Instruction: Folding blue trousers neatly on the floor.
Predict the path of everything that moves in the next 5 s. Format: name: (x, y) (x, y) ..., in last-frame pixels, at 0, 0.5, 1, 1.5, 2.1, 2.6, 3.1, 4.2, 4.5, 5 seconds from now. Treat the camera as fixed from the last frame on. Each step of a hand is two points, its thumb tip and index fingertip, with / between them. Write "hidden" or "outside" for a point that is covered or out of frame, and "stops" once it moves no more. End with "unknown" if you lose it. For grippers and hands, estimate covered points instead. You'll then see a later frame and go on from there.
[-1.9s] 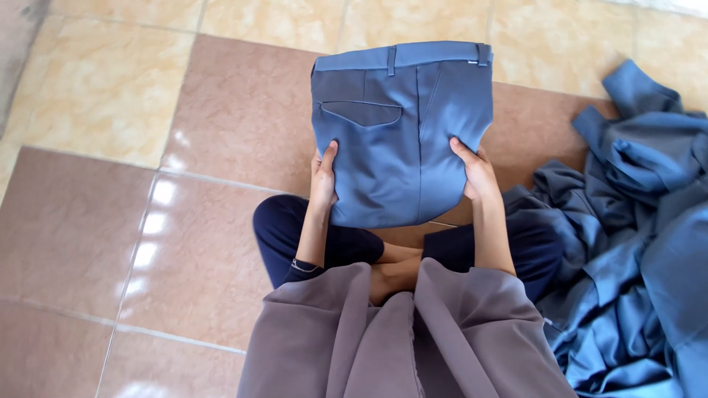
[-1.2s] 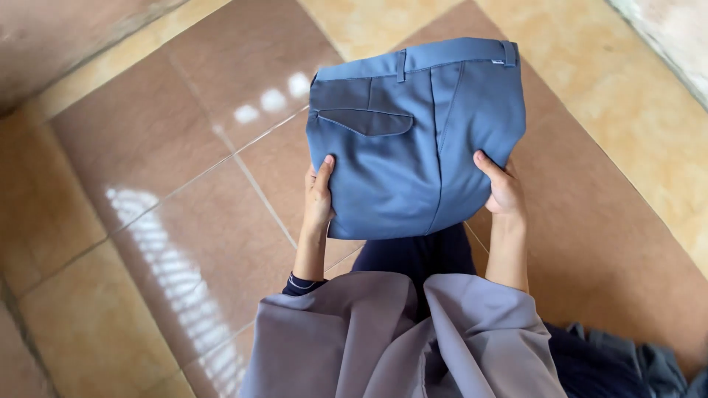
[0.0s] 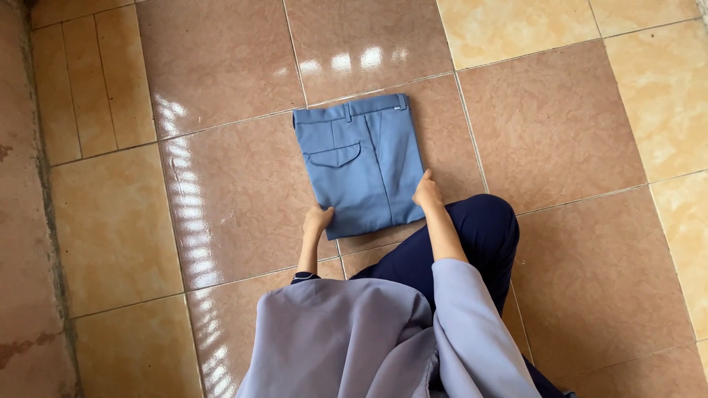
blue trousers: (361, 166) (362, 165) (376, 185) stops
left hand: (333, 207)/(322, 206) (362, 188)/(337, 159) (372, 183)/(350, 160) (378, 179)/(367, 157) (577, 228)/(590, 188) (666, 387)/outside outside outside outside outside
right hand: (419, 197)/(432, 172) (378, 173)/(392, 147) (378, 186)/(386, 166) (390, 184)/(398, 162) (608, 246)/(648, 237) outside outside outside outside outside

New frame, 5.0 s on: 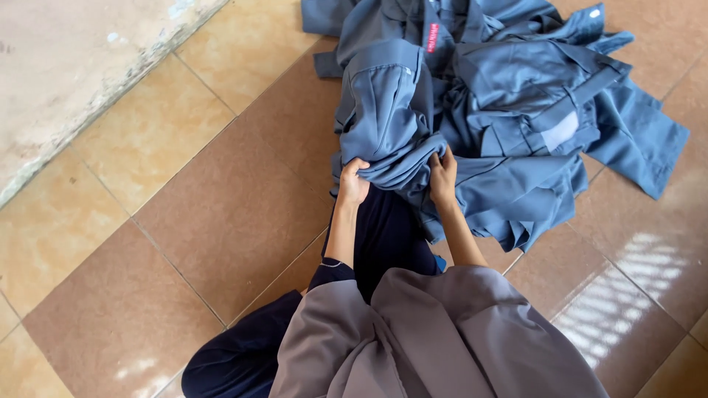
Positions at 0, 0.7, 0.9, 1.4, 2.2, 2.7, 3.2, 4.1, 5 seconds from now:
blue trousers: (393, 127) (215, 183) (204, 225) (252, 234) (291, 209) (289, 214) (298, 214) (284, 231) (263, 240)
left hand: (369, 168)/(366, 144) (206, 265)/(182, 236) (186, 303)/(181, 278) (201, 291)/(175, 302) (299, 252)/(299, 253) (262, 245)/(249, 248) (264, 253)/(253, 250) (201, 301)/(221, 300) (126, 285)/(153, 286)
right hand: (432, 153)/(433, 138) (244, 173)/(230, 166) (227, 233)/(204, 229) (296, 272)/(293, 256) (275, 219)/(297, 204) (287, 245)/(277, 230) (305, 213)/(316, 199) (299, 226)/(296, 218) (186, 277)/(154, 284)

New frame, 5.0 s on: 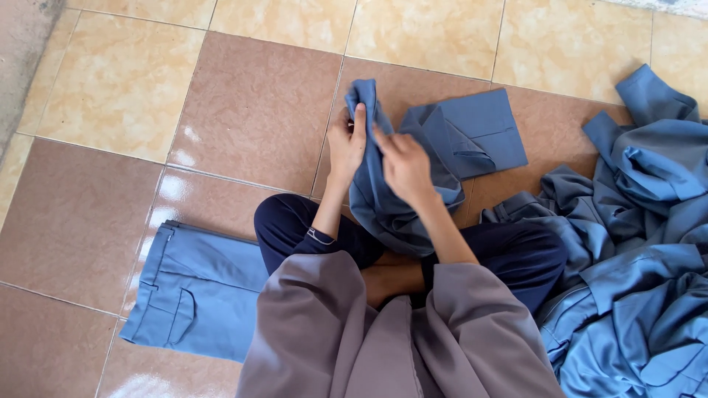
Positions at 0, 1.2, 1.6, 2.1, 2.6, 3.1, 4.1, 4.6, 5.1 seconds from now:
blue trousers: (409, 171) (388, 171) (388, 174) (472, 99) (436, 145) (440, 144) (443, 142) (426, 142) (390, 147)
left hand: (360, 106)/(363, 124) (277, 100)/(280, 94) (277, 102)/(279, 96) (302, 110)/(301, 96) (313, 156)/(282, 166) (388, 202)/(391, 194) (384, 195)/(386, 187) (356, 153)/(355, 149) (339, 115)/(338, 114)
right hand: (388, 147)/(371, 127) (427, 181)/(427, 183) (435, 200)/(443, 194) (605, 108)/(591, 122) (453, 197)/(451, 199) (454, 188)/(455, 184) (451, 180)/(454, 182) (445, 187)/(447, 183) (424, 200)/(426, 191)

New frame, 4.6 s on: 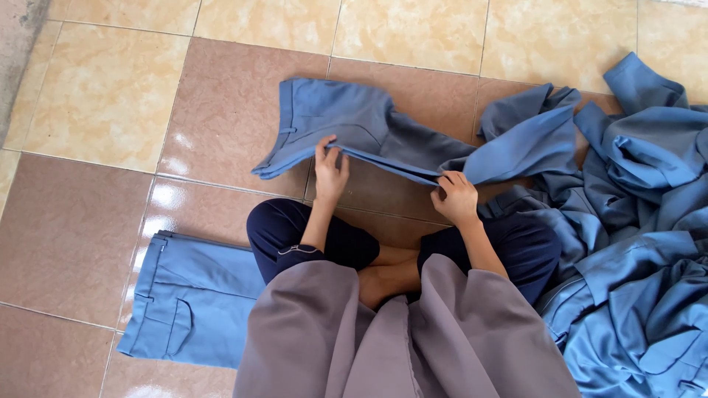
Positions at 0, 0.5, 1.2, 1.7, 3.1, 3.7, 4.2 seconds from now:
blue trousers: (415, 142) (378, 148) (377, 140) (372, 158) (385, 151) (397, 166) (403, 82)
left hand: (345, 156)/(344, 152) (323, 120)/(322, 119) (285, 111)/(286, 115) (286, 112)/(286, 115) (293, 124)/(277, 136) (284, 127)/(286, 145) (290, 107)/(260, 103)
right hand: (436, 186)/(438, 181) (416, 199)/(418, 190) (465, 166)/(462, 162) (455, 187)/(454, 180) (506, 166)/(512, 169) (499, 188)/(496, 180) (619, 119)/(629, 105)

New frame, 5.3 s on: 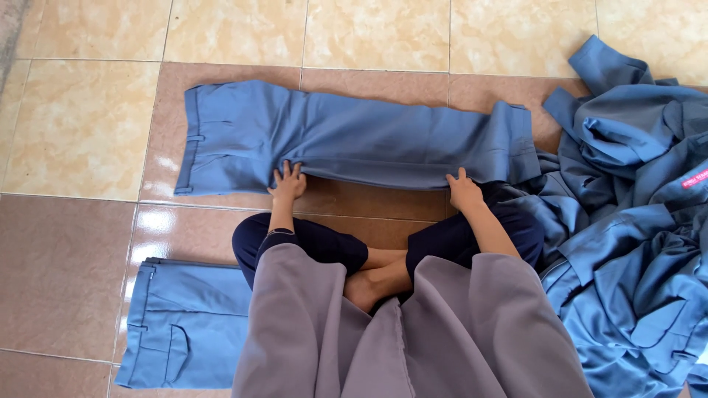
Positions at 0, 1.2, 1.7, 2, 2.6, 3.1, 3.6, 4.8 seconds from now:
blue trousers: (360, 138) (309, 145) (300, 147) (302, 147) (303, 145) (323, 155) (303, 155) (265, 156)
left hand: (301, 175)/(299, 163) (298, 182)/(292, 180) (316, 187)/(310, 178) (318, 189)/(312, 181) (322, 190)/(315, 180) (351, 201)/(347, 198) (351, 177)/(349, 180) (299, 175)/(278, 158)
right hand: (456, 192)/(449, 175) (440, 175)/(460, 166) (462, 183)/(479, 177) (465, 181)/(478, 175) (478, 162)/(482, 166) (509, 149)/(515, 146) (408, 175)/(412, 166) (387, 186)/(389, 178)

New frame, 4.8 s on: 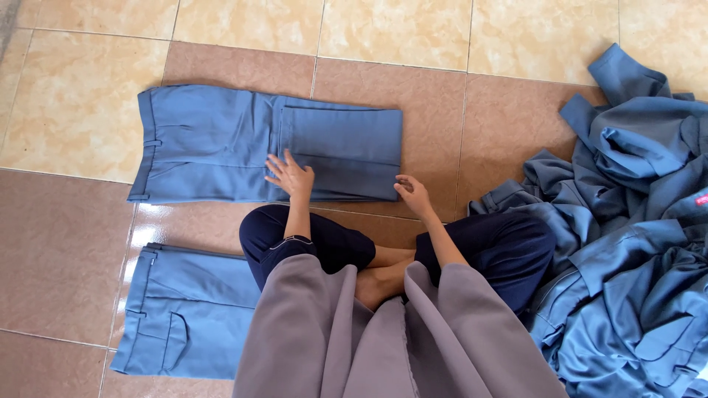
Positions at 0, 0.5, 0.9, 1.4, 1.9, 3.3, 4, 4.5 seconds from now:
blue trousers: (271, 147) (275, 146) (285, 146) (303, 151) (322, 150) (376, 155) (355, 153) (347, 154)
left hand: (305, 168)/(285, 150) (325, 173)/(301, 155) (308, 165)/(291, 158) (311, 170)/(304, 160) (336, 177)/(323, 159) (396, 171)/(388, 188) (300, 153)/(292, 142) (346, 202)/(333, 208)
right hand: (393, 185)/(396, 176) (393, 179)/(392, 175) (412, 170)/(411, 168) (425, 174)/(435, 169) (455, 163)/(464, 159) (400, 198)/(399, 193) (422, 190)/(429, 167) (407, 199)/(401, 192)

